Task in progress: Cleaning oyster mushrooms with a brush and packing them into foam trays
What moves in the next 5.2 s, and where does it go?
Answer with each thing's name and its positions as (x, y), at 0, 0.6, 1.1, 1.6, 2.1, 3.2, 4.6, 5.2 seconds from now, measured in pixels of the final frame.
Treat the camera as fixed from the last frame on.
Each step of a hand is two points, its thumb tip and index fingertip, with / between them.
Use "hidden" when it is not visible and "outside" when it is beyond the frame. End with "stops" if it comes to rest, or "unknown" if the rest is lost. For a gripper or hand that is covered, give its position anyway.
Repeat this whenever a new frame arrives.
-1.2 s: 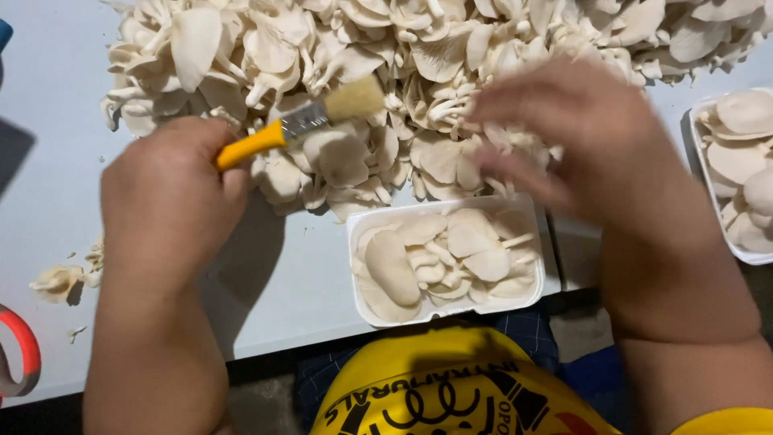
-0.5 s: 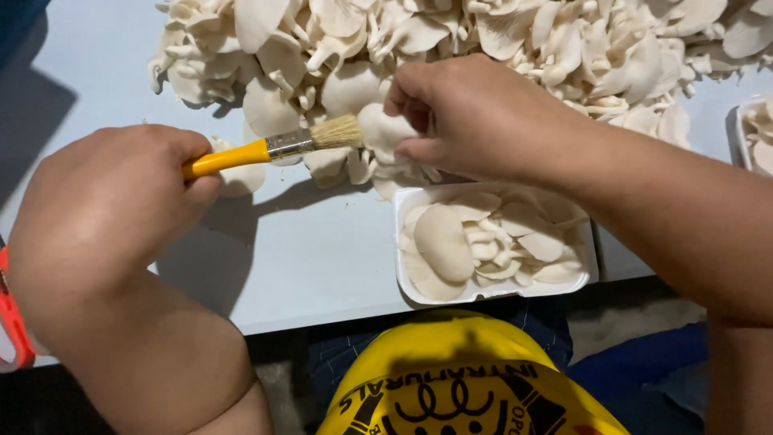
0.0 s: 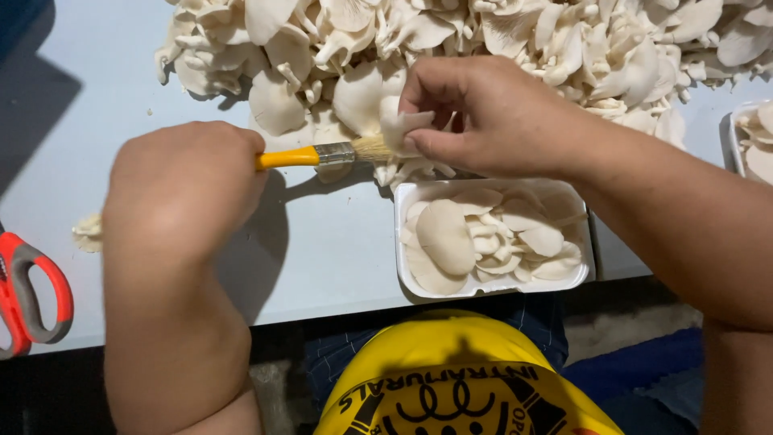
yellow-handled brush: (312, 155) (315, 155) (298, 113) (204, 236) (145, 330) (164, 310) outside (34, 307)
white oyster mushroom with thin stem: (405, 123) (415, 87) outside (366, 67) (114, 282) (151, 285) (255, 362) (229, 372)
orange and gray scissors: (6, 248) (6, 248) (6, 248) (6, 248) (6, 248) (6, 248) (6, 248) outside
left hand: (234, 174)/(237, 192) (247, 174)/(240, 196) (231, 146)/(224, 163) (123, 289)/(100, 313) (58, 408)/(73, 420) (39, 424)/(74, 434) (82, 407)/outside (46, 350)/(24, 353)
right hand: (410, 143)/(413, 133) (423, 97)/(409, 107) outside/(558, 19) (377, 93)/(357, 89) (201, 253)/(227, 259) (228, 277)/(254, 286) (294, 355)/(282, 342) (283, 359)/(271, 350)

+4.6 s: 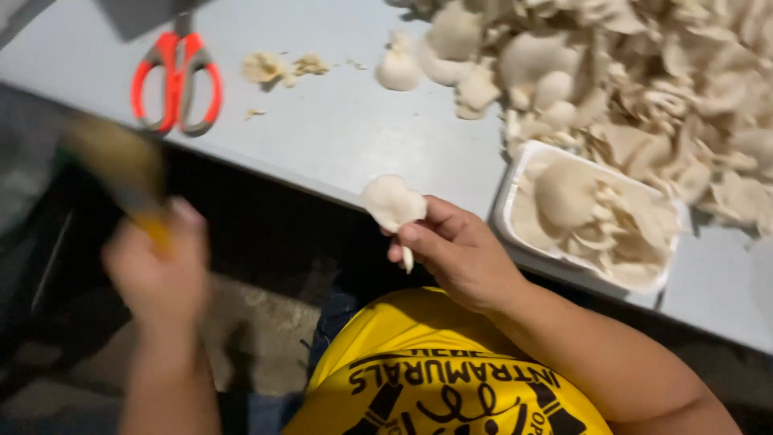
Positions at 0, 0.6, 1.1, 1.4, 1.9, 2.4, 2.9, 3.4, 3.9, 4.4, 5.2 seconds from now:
yellow-handled brush: (140, 210) (179, 108) (106, 261) (264, 332) (262, 318) (265, 312) (262, 321) (269, 315) (265, 311) (257, 321) (270, 319)
white oyster mushroom with thin stem: (395, 205) (374, 207) (353, 205) (346, 174) (339, 182) (339, 190) (341, 187) (339, 192) (339, 191) (343, 188) (336, 201)
orange and gray scissors: (180, 42) (166, 74) (148, 204) (313, 291) (310, 279) (306, 271) (310, 278) (307, 274) (306, 272) (299, 273) (317, 277)
left hand: (179, 207)/(174, 245) (171, 148)/(152, 141) (160, 262)/(185, 269) (281, 336)/(294, 340) (282, 324)/(282, 351) (282, 311)/(301, 317) (283, 322)/(298, 321) (285, 311)/(305, 301) (283, 308)/(296, 309) (277, 314)/(290, 306) (294, 318)/(302, 329)
right hand: (402, 231)/(385, 221) (388, 231)/(371, 225) (368, 223)/(350, 217) (358, 196)/(341, 192) (351, 204)/(338, 209) (352, 211)/(336, 211) (356, 210)/(340, 208) (353, 218)/(338, 215) (353, 216)/(343, 219) (356, 211)/(342, 212) (347, 226)/(334, 227)

